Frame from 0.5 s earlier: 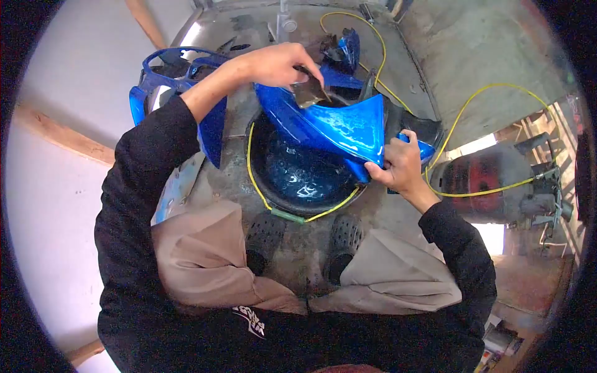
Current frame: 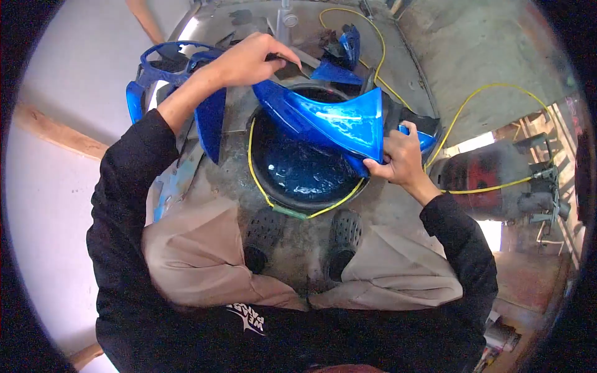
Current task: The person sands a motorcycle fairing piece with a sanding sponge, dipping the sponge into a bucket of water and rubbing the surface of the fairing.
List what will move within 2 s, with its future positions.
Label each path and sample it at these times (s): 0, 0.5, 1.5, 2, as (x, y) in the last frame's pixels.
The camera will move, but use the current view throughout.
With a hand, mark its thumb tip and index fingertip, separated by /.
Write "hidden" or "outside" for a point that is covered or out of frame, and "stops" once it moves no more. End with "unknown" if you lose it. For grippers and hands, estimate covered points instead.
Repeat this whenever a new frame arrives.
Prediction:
glossy blue pointed fairing piece: (340, 123) (361, 103) (345, 118) (353, 132)
dark sanding sponge: (291, 64) (364, 133) (386, 157) (337, 116)
left hand: (279, 60)/(297, 59) (339, 140)/(374, 127) (349, 162)/(388, 151) (322, 141)/(343, 123)

